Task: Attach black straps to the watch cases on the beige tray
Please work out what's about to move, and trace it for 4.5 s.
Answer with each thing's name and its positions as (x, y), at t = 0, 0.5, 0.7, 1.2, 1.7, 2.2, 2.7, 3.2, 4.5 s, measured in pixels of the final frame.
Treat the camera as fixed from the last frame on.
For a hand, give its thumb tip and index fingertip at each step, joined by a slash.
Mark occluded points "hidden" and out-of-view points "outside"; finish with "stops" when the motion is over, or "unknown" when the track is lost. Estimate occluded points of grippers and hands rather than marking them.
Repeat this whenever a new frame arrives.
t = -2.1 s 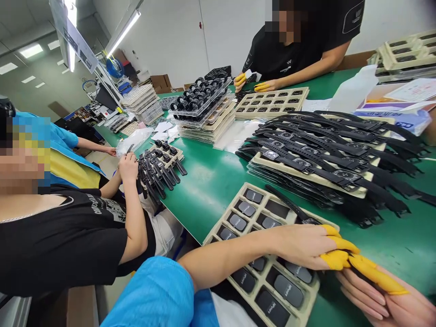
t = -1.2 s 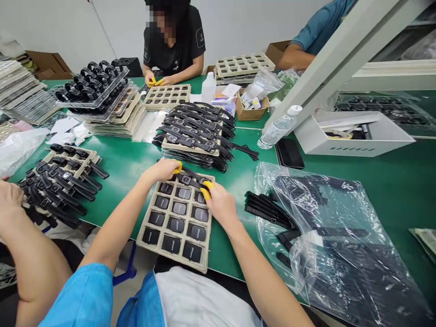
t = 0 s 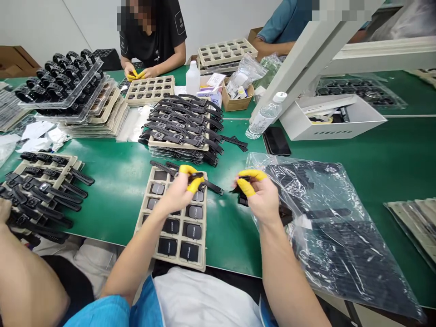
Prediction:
black watch case: (195, 178) (203, 189) (203, 189) (204, 189) (202, 188) (201, 188) (202, 189) (198, 186) (203, 190)
pair of black straps: (242, 183) (214, 201) (214, 200) (215, 200) (213, 199) (209, 198) (213, 198) (215, 200) (208, 201)
left hand: (196, 180)/(195, 174) (196, 193)/(214, 184) (198, 192)/(214, 182) (199, 191)/(213, 182) (198, 192)/(211, 182) (197, 192)/(209, 182) (201, 195)/(210, 184) (205, 191)/(204, 184) (201, 194)/(213, 183)
right hand: (236, 179)/(239, 176) (206, 196)/(205, 199) (208, 193)/(208, 197) (210, 192)/(209, 196) (207, 191)/(207, 196) stops

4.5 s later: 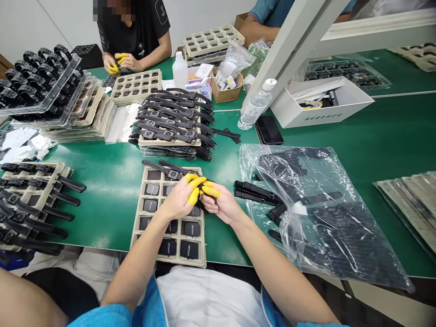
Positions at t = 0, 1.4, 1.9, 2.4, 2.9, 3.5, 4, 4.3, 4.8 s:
black watch case: (198, 188) (153, 173) stops
black watch case: hidden (191, 192) (194, 190) (194, 181) (191, 185) (196, 187) (196, 192) (192, 187) (161, 171)
pair of black straps: (203, 200) (161, 177) (138, 170) stops
pair of black straps: hidden (245, 186) (242, 175) (212, 185) (203, 198) (208, 199) (208, 202) (209, 197) (181, 189)
left hand: (197, 192)/(208, 179) (145, 168)/(145, 170) (192, 197)/(192, 196) (194, 187)/(193, 183) (193, 185)/(192, 180) (190, 192)/(203, 180) (194, 196)/(201, 186) (196, 192)/(197, 180) (169, 170)/(166, 166)
right hand: (202, 186)/(205, 190) (243, 188)/(248, 185) (232, 173)/(235, 169) (208, 184)/(209, 188) (198, 192)/(197, 196) (201, 189)/(200, 194) (197, 191)/(202, 196) (202, 186)/(202, 194) (198, 191)/(199, 193)

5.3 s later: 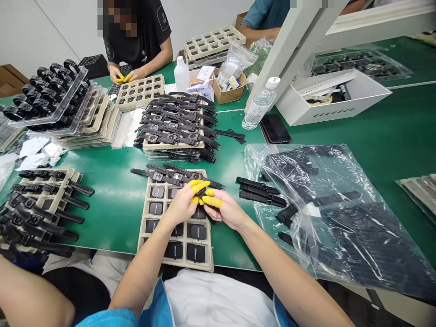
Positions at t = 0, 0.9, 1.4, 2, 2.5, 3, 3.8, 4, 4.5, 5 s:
black watch case: hidden hidden hidden hidden hidden hidden (176, 192) (176, 193) (203, 189) (204, 188)
pair of black straps: hidden hidden hidden hidden hidden hidden (245, 181) (250, 171) (215, 204) (217, 201)
left hand: (193, 197)/(209, 184) (200, 197)/(210, 183) (204, 202)/(208, 192) (205, 202)/(209, 191) (204, 199)/(207, 179) (174, 188)/(180, 189) (174, 198)/(175, 196) (175, 194)/(173, 196) (195, 195)/(214, 180) (199, 191)/(213, 180)
right hand: (202, 196)/(205, 201) (206, 192)/(208, 198) (202, 197)/(214, 208) (203, 197)/(213, 207) (207, 197)/(210, 198) (214, 198)/(211, 198) (241, 180)/(242, 178) (243, 171)/(242, 169) (207, 195)/(205, 200) (209, 190)/(210, 196)

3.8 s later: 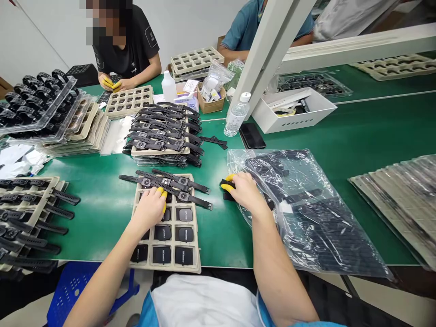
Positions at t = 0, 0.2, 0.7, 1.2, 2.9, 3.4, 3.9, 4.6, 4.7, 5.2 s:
black watch case: (166, 197) (165, 198) (189, 192) (189, 191) (184, 185) (155, 172) (190, 193) stops
pair of black straps: (228, 184) (231, 174) (200, 206) (201, 202) (197, 192) (176, 185) (200, 204) (198, 204) (199, 204) (198, 210)
left hand: (163, 203)/(164, 201) (163, 199)/(162, 201) (182, 198)/(199, 183) (185, 194)/(198, 183) (178, 192)/(186, 181) (160, 167)/(154, 168) (186, 197)/(199, 183) (190, 192)/(201, 181) (191, 193)/(201, 181) (192, 195)/(200, 182)
right hand: (225, 183)/(226, 182) (225, 175)/(225, 173) (192, 197)/(191, 202) (193, 192)/(195, 199) (190, 186)/(189, 193) (188, 196)/(192, 204) (190, 196)/(192, 200) (197, 189)/(199, 192) stops

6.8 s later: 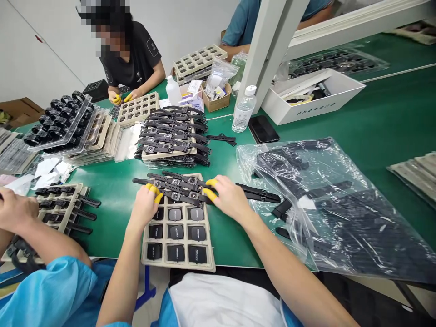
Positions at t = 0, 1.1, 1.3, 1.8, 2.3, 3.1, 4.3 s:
pair of black straps: (191, 202) hidden hidden hidden hidden (155, 193) (155, 193)
left hand: (159, 196)/(159, 195) (195, 193)/(200, 183) (193, 196)/(202, 185) (195, 193)/(194, 189) (197, 197)/(202, 188) (201, 202)/(209, 187) (202, 198)/(204, 185)
right hand: (207, 190)/(207, 187) (199, 195)/(197, 198) (199, 196)/(200, 201) (200, 195)/(202, 199) (199, 198)/(200, 203) (204, 197)/(207, 203) (206, 190)/(209, 199)

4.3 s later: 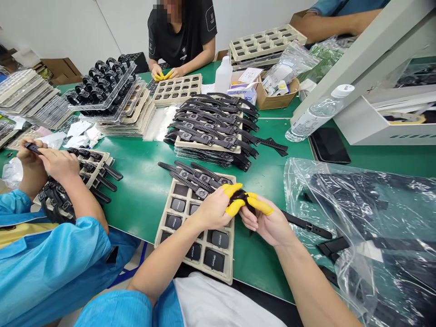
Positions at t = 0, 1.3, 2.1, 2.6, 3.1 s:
black watch case: (238, 196) (230, 196) (233, 198) (188, 191) (179, 190)
pair of black straps: (250, 208) (237, 214) (239, 218) (215, 201) (206, 198)
left hand: (239, 202)/(243, 188) (223, 198)/(243, 189) (234, 205)/(244, 190) (189, 195)/(196, 191) unknown
right hand: (250, 196)/(247, 206) (240, 197)/(234, 203) (241, 196)/(239, 205) (227, 211)/(225, 213) (220, 206)/(219, 201)

